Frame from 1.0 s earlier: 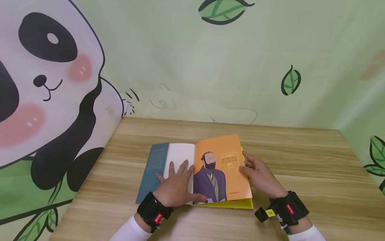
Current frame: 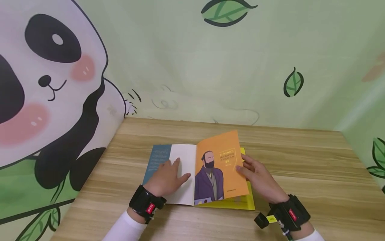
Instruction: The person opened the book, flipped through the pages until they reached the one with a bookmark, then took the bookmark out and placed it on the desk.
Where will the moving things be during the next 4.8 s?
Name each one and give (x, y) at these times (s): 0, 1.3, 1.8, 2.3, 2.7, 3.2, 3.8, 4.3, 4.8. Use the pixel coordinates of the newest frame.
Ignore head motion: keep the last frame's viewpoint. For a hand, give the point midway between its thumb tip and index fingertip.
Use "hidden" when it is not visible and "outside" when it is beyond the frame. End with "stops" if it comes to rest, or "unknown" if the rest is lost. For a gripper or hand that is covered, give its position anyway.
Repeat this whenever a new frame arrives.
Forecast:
left hand: (183, 163) (178, 150) (178, 147) (173, 145) (168, 141) (162, 137) (158, 135) (154, 135) (148, 134)
right hand: (231, 156) (218, 150) (209, 153) (199, 158) (190, 163) (188, 168) (188, 173) (187, 176) (186, 181)

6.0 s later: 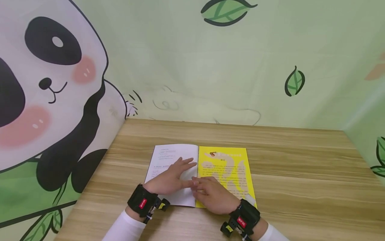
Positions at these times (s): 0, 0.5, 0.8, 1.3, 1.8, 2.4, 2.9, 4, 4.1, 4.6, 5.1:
left hand: (194, 168) (198, 176) stops
right hand: (190, 185) (191, 183) (191, 182) (191, 184) (191, 184) (200, 176) (206, 168) (230, 156) (231, 155) (234, 155) (236, 152)

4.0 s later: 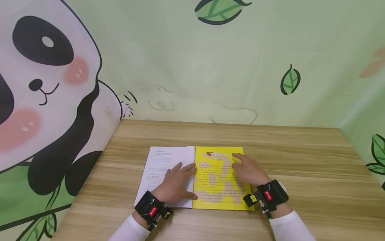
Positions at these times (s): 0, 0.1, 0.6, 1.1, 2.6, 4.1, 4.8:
right hand: (227, 155) (228, 155) (231, 155) (233, 152) (239, 148) (236, 154) (237, 153)

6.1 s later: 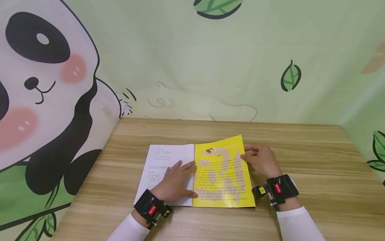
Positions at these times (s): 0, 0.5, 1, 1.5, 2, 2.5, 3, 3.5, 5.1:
right hand: (236, 150) (228, 152) (224, 153) (219, 152) (217, 153) (211, 158) (206, 167) (201, 163) (192, 173)

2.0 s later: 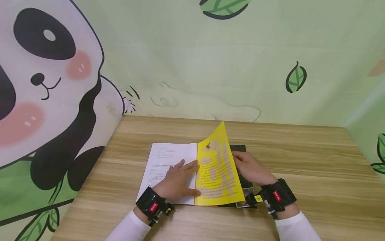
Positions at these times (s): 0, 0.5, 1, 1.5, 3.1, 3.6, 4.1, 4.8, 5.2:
right hand: (219, 153) (214, 158) (208, 166) (203, 162) (194, 172) stops

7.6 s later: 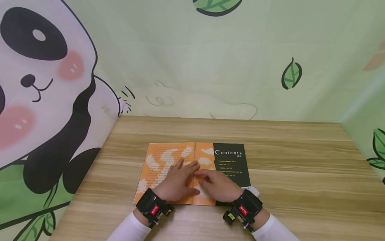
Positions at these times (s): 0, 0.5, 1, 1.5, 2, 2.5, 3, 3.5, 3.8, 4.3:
right hand: (194, 173) (195, 171) (222, 152) (232, 150) (232, 146) (235, 143) (233, 144) (229, 146) (227, 146) (226, 146)

